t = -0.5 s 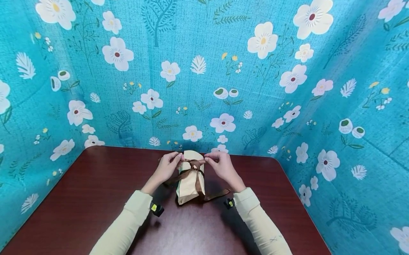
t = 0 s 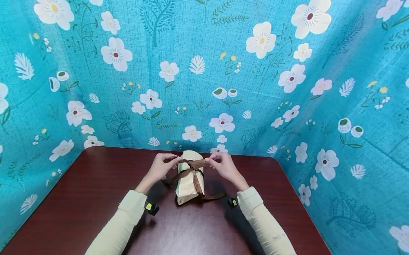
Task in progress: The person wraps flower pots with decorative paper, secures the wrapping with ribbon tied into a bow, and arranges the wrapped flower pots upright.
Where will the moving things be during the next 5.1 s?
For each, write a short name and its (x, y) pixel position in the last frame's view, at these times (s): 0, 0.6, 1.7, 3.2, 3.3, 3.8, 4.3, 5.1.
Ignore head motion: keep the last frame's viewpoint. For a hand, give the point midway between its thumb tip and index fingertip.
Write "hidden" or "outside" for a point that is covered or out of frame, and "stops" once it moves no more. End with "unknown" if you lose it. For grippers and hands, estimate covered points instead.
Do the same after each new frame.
left hand: (184, 159) (177, 161) (171, 175) (175, 175) (176, 173) (182, 172) (184, 176) (188, 173)
right hand: (211, 161) (214, 165) (221, 176) (216, 175) (212, 174) (198, 186) (203, 182) (198, 179)

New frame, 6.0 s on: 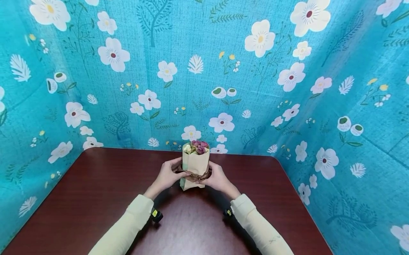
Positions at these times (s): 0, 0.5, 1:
brown ribbon: (194, 177) (196, 186) hidden
left hand: (190, 165) (193, 174) unknown

